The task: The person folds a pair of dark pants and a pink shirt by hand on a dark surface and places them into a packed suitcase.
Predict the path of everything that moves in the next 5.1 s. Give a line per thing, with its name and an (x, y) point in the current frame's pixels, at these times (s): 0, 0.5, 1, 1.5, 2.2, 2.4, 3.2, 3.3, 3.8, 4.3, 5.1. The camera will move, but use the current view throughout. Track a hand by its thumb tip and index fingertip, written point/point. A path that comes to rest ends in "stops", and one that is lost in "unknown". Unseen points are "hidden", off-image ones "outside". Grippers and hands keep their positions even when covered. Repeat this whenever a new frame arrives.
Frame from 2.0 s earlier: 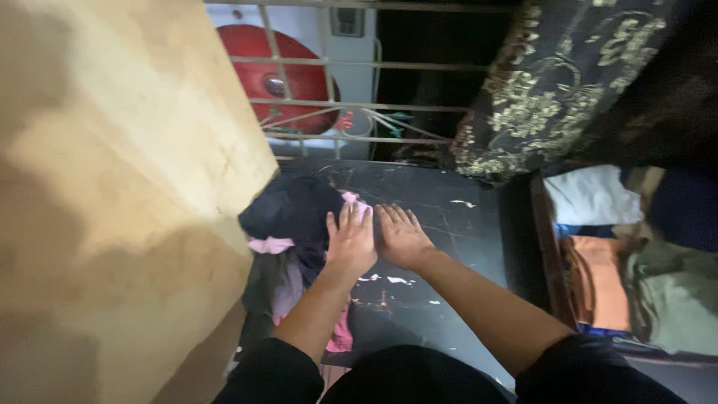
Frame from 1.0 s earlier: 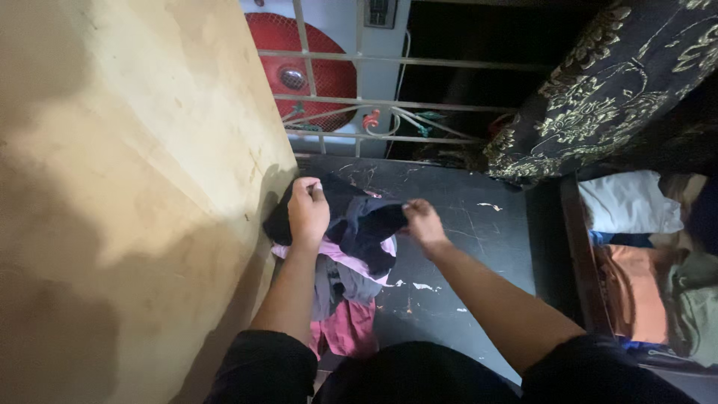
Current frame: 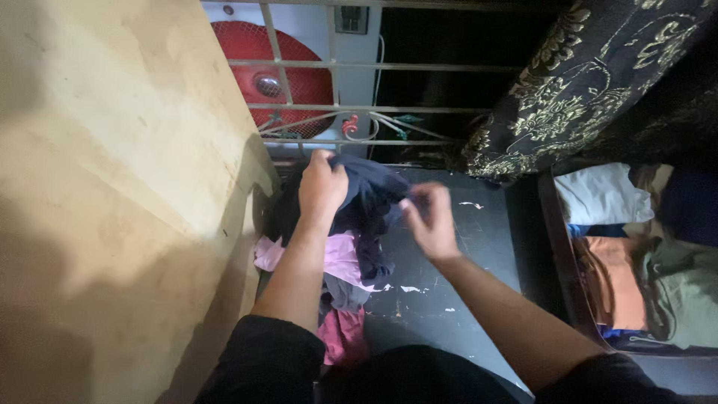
dark navy pants: (359, 204) (396, 216) (443, 205) (457, 254) (509, 271) (498, 273) (512, 279) (519, 270) (502, 256) (472, 277) (468, 295)
left hand: (338, 166)/(329, 158) (367, 156)/(370, 149) (442, 224)/(420, 188) (471, 219)/(462, 209) (473, 252)/(464, 235) (450, 240)/(456, 230) (415, 283)/(419, 274) (406, 278)/(406, 273) (414, 211)/(398, 194) (439, 268)/(420, 245) (391, 222)/(376, 220)
right hand: (404, 205)/(416, 188) (423, 198)/(412, 188) (507, 167)/(469, 164) (495, 233)/(522, 181) (553, 206)/(543, 210) (548, 223)/(541, 224) (582, 231)/(576, 218) (603, 223)/(597, 204) (598, 252)/(598, 229) (500, 278)/(505, 249) (534, 240)/(554, 213)

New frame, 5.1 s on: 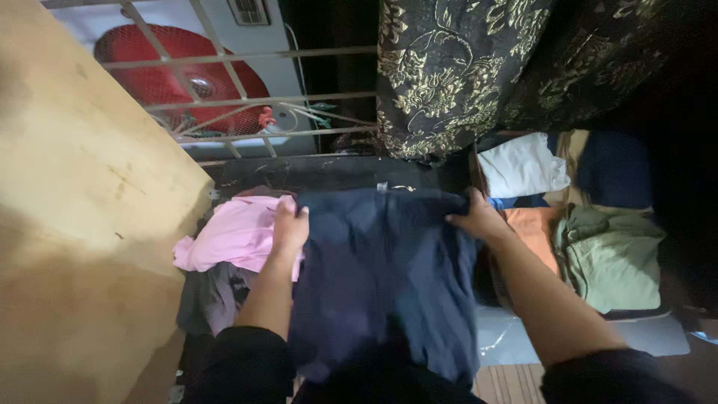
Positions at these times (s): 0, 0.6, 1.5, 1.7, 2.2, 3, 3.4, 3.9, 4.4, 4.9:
dark navy pants: (385, 278) (382, 261) (386, 283) (384, 274) (373, 266) (358, 261) (389, 266) (371, 262) (361, 263) (368, 260)
left hand: (311, 212)/(298, 212) (346, 315)/(339, 281) (346, 303)/(333, 249) (345, 274)/(327, 243) (326, 226)/(300, 214) (287, 201)/(274, 188) (352, 194)/(336, 175) (306, 195)/(293, 184) (310, 207)/(295, 209) (317, 195)/(313, 197)
right hand: (450, 219)/(470, 190) (412, 313)/(418, 266) (417, 275)/(421, 228) (411, 260)/(416, 215) (374, 255)/(375, 215) (376, 227)/(383, 204) (408, 209)/(407, 206) (361, 230)/(358, 214) (353, 257)/(345, 215) (374, 235)/(355, 203)

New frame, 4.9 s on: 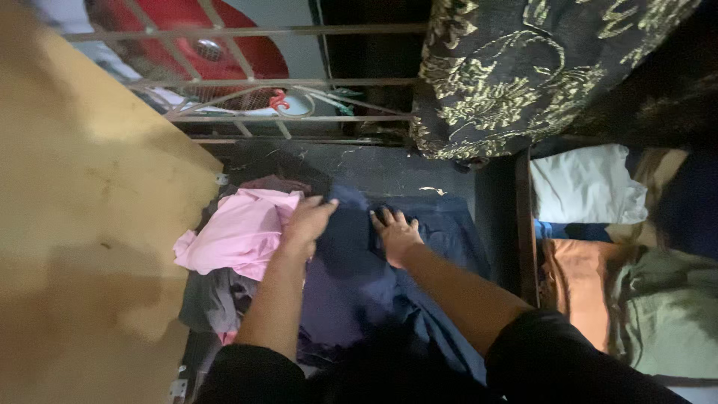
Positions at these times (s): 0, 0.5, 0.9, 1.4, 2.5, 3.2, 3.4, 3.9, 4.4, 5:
dark navy pants: (384, 281) (442, 293) (436, 288) (421, 294) (438, 314) (441, 338) (442, 330) (442, 346) (444, 343) (448, 341)
left hand: (334, 203)/(331, 202) (462, 251)/(466, 245) (411, 253)/(413, 246) (371, 306)/(361, 285) (404, 359)/(386, 338) outside/(409, 402) outside/(413, 399) outside (410, 386)/(387, 359) (407, 334)/(396, 329)
right hand: (394, 251)/(376, 211) (468, 208)/(467, 216) (466, 214)/(471, 214) (457, 247)/(471, 255) (468, 363)/(471, 353) (510, 388)/(504, 385) (502, 400)/(499, 398) outside/(496, 402) outside (507, 387)/(513, 370)

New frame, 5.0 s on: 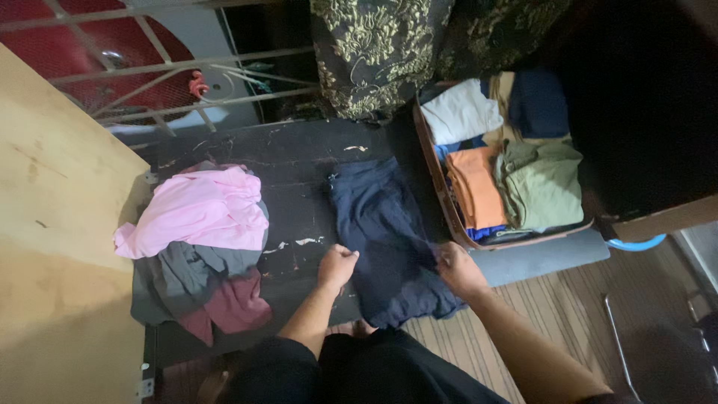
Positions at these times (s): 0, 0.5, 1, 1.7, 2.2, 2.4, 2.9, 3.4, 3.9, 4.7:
dark navy pants: (390, 244) (389, 235) (384, 227) (349, 222) (337, 213) (338, 209) (335, 196) (338, 199) (336, 194) (334, 200)
left hand: (357, 251)/(347, 253) (347, 212)/(346, 203) (341, 189)/(318, 186) (301, 179)/(278, 168) (317, 191)/(296, 164) (318, 188)/(294, 160) (301, 168)/(285, 142) (346, 251)/(323, 220) (322, 238)/(307, 203) (320, 291)/(319, 274)
right hand: (440, 258)/(442, 245) (415, 196)/(412, 192) (393, 182)/(394, 169) (348, 159)/(357, 148) (327, 184)/(331, 155) (326, 180)/(331, 148) (322, 154)/(329, 129) (365, 243)/(363, 211) (359, 237)/(364, 201) (376, 279)/(373, 251)

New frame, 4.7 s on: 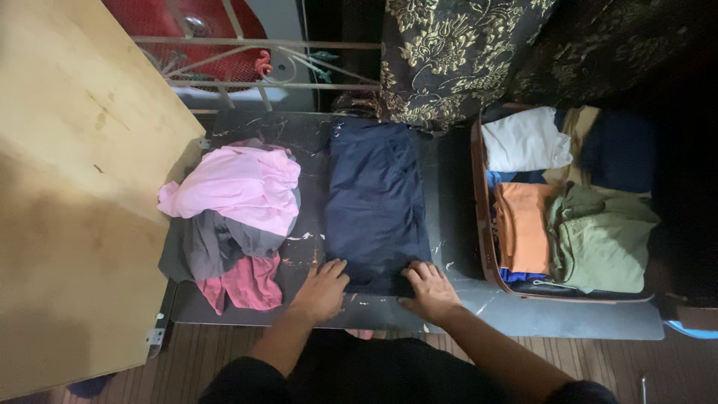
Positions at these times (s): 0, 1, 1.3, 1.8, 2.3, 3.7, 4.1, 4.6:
left hand: (341, 300)/(344, 282) (343, 282)/(343, 269) (341, 227)/(332, 221) (343, 234)/(336, 224) (337, 232)/(337, 224) (353, 225)/(341, 220) (351, 226)/(347, 222) (336, 227)/(335, 222)
right hand: (401, 303)/(404, 272) (419, 279)/(410, 265) (418, 228)/(415, 214) (417, 248)/(418, 221) (435, 224)/(428, 218) (425, 220)/(425, 221) (417, 219)/(421, 220) (424, 220)/(427, 212)

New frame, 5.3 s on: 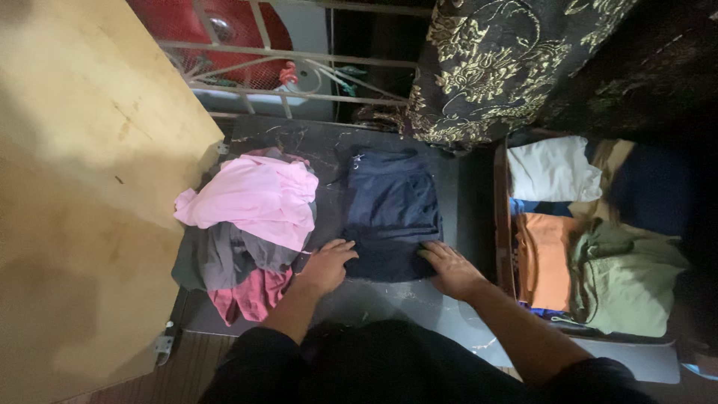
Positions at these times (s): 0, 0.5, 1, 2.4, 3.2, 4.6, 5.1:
dark navy pants: (393, 217) (389, 234) (388, 250) (385, 245) (380, 242) (380, 242) (384, 263)
left hand: (340, 270)/(357, 256) (343, 267)/(338, 266) (348, 247)/(344, 246) (345, 244)/(327, 228) (383, 266)/(361, 219) (377, 266)/(362, 220) (372, 283)/(364, 240)
right hand: (436, 283)/(421, 251) (432, 271)/(425, 256) (425, 257)/(434, 243) (423, 228)/(435, 218) (392, 253)/(404, 221) (388, 253)/(402, 221) (395, 273)/(406, 239)

